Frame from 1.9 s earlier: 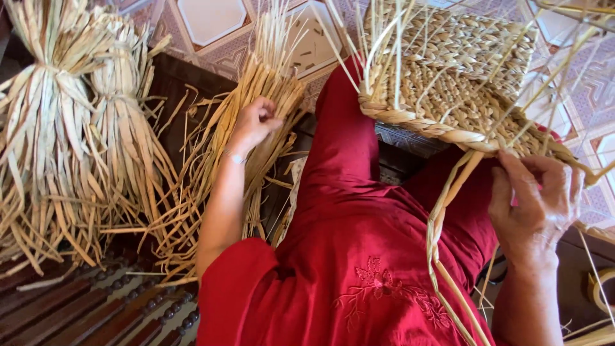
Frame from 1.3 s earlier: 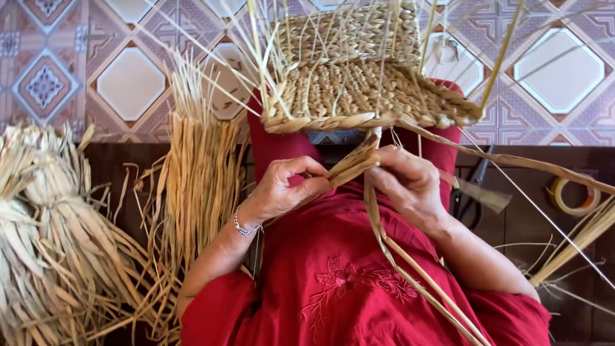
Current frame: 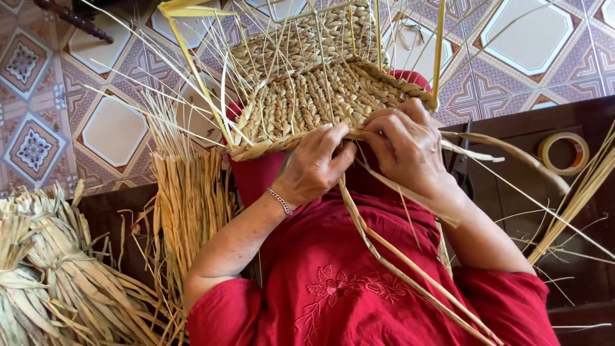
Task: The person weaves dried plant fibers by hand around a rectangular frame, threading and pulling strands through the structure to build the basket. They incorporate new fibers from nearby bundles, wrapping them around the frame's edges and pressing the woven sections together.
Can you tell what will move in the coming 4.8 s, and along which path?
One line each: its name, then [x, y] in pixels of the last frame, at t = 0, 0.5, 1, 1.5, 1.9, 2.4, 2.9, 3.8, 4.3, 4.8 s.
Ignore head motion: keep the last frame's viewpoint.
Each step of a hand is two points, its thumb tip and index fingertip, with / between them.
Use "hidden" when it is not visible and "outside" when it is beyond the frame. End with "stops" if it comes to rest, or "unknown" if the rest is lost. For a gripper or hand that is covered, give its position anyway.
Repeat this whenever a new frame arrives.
woven basket on rectangular yellow frame: [317, 77] [319, 80] [322, 80] [327, 74] [329, 73] [331, 73] [331, 71] [330, 73] [325, 75] [316, 77]
left hand: [352, 151]/[347, 126] [353, 117]/[348, 119] [354, 114]/[352, 106] [367, 147]/[365, 139] [371, 118]/[367, 109] [381, 142]/[377, 114] [385, 123]/[378, 117] [381, 114]/[380, 65] [381, 111]/[369, 84] [282, 180]/[271, 172]
right hand: [366, 131]/[373, 128] [366, 146]/[369, 138] [347, 182]/[336, 173] [390, 126]/[394, 121] [407, 143]/[397, 137] [388, 151]/[395, 145] [400, 127]/[402, 99] [371, 176]/[393, 153] [377, 147]/[378, 129] [376, 135]/[378, 126]

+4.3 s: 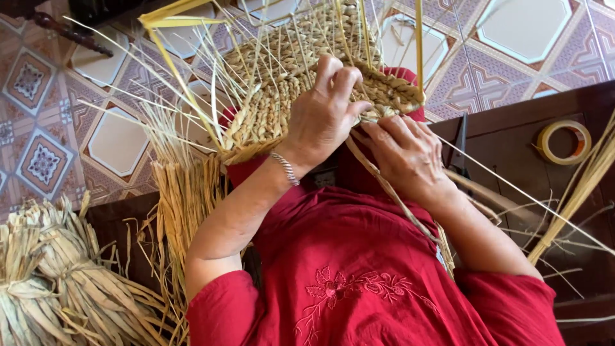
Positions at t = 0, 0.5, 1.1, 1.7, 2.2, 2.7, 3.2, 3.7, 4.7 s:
long tan dried fiber strand: hidden [281, 159] [352, 186] [411, 191] [399, 191] [390, 202] [424, 207] [461, 202] [469, 193]
left hand: [371, 105]/[355, 78] [280, 180]/[269, 172] [343, 185]/[335, 155] [359, 128]/[362, 118] [354, 132]/[353, 128] [358, 104]/[359, 77] [360, 105]/[347, 61] [365, 108]/[371, 103] [385, 126]/[392, 96]
right hand: [367, 142]/[366, 124] [365, 130]/[366, 121] [374, 152]/[365, 147] [441, 115]/[433, 100] [363, 119]/[381, 116] [376, 164]/[385, 144] [416, 177]/[415, 165] [433, 105]/[441, 97] [439, 89]/[434, 92]

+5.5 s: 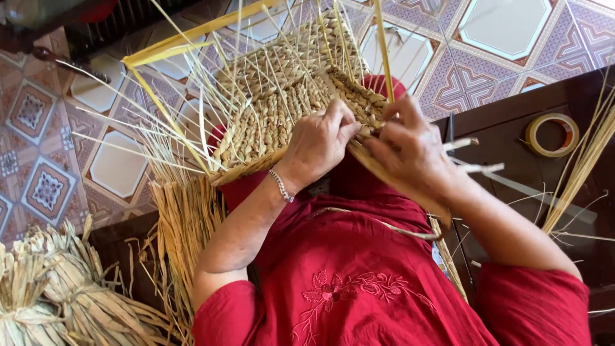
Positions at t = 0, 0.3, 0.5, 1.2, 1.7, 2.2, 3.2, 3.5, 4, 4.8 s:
long tan dried fiber strand: [442, 213] [440, 234] [424, 248] [439, 238] [443, 233] [376, 207] [457, 190] [418, 170] [483, 167] [459, 105]
left hand: [357, 125]/[346, 119] [359, 127]/[348, 119] [358, 125]/[355, 111] [364, 122]/[355, 110] [383, 127]/[371, 128] [382, 128]/[379, 125] [379, 130]/[377, 125] [367, 136]/[374, 128] [387, 147]/[364, 140] [365, 113]/[357, 121]
right hand: [368, 146]/[386, 143] [384, 164]/[393, 156] [377, 179]/[381, 167] [400, 129]/[397, 133] [385, 130]/[402, 139] [378, 186]/[375, 177] [405, 119]/[412, 115] [413, 132]/[407, 121] [419, 109]/[426, 98] [508, 94]/[509, 93]

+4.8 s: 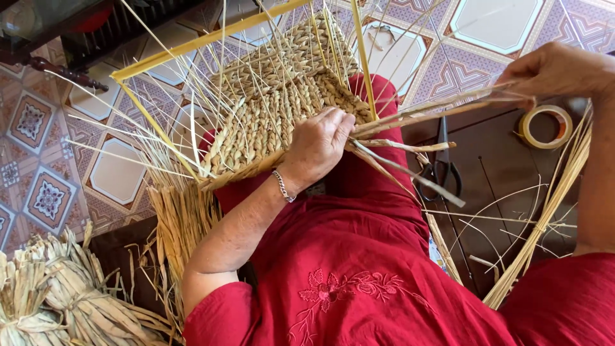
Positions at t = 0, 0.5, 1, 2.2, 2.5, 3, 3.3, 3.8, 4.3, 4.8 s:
left hand: [352, 117]/[345, 126] [346, 143]/[346, 138] [352, 119]/[348, 96] [358, 118]/[353, 102] [357, 114]/[349, 107] [361, 115]/[357, 108] [371, 99]/[358, 85] [374, 105]/[360, 95] [365, 139]/[369, 128] [353, 141]/[355, 137]
right hand: [498, 93]/[499, 92] [390, 140]/[388, 115] [373, 137]/[388, 132] [405, 124]/[398, 128] [367, 101]/[354, 87] [400, 95]/[386, 81] [400, 82]/[396, 103] [457, 98]/[445, 108] [363, 191]/[361, 178] [389, 111]/[384, 113]

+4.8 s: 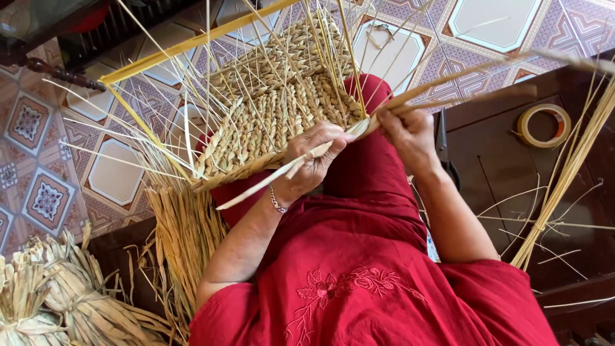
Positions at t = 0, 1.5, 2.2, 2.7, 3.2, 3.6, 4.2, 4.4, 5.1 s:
woven basket on rectangular yellow frame: [273, 90] [264, 100] [263, 100] [261, 101] [258, 103] [257, 103] [256, 108] [258, 106] [260, 103]
left hand: [345, 142]/[348, 138] [352, 116]/[344, 108] [351, 166]/[354, 146] [319, 206]/[319, 181] [281, 227]/[284, 223] [322, 141]/[322, 135] [345, 175]/[341, 161] [312, 147]/[314, 127] [307, 176]/[309, 150]
right hand: [382, 112]/[377, 114] [360, 118]/[347, 120] [359, 110]/[369, 103] [353, 106]/[365, 100] [357, 125]/[344, 115] [358, 131]/[355, 121] [342, 137]/[335, 125] [346, 145]/[335, 136] [337, 133]/[333, 123]

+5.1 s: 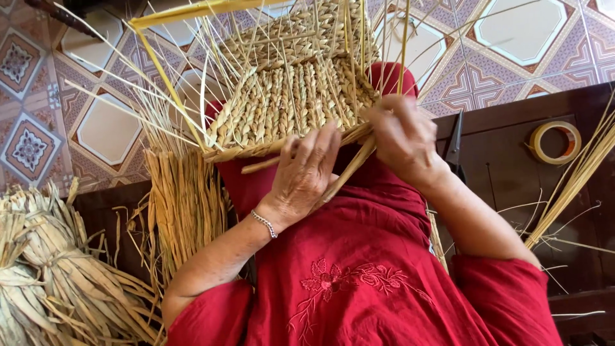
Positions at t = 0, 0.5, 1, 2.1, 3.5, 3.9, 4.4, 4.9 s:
woven basket on rectangular yellow frame: [296, 73] [292, 74] [293, 72] [293, 73] [293, 75] [288, 77] [262, 98] [260, 93]
left hand: [329, 159]/[339, 132] [345, 134]/[349, 106] [343, 158]/[351, 154] [306, 173]/[295, 157] [354, 176]/[351, 165] [317, 140]/[311, 140] [127, 173]/[126, 172] [154, 174]/[155, 178]
right hand: [371, 118]/[371, 107] [370, 130]/[367, 124] [365, 121]/[363, 112] [353, 114]/[363, 97] [347, 133]/[344, 128] [347, 135]/[347, 133] [352, 117]/[352, 127] [360, 123]/[356, 125]

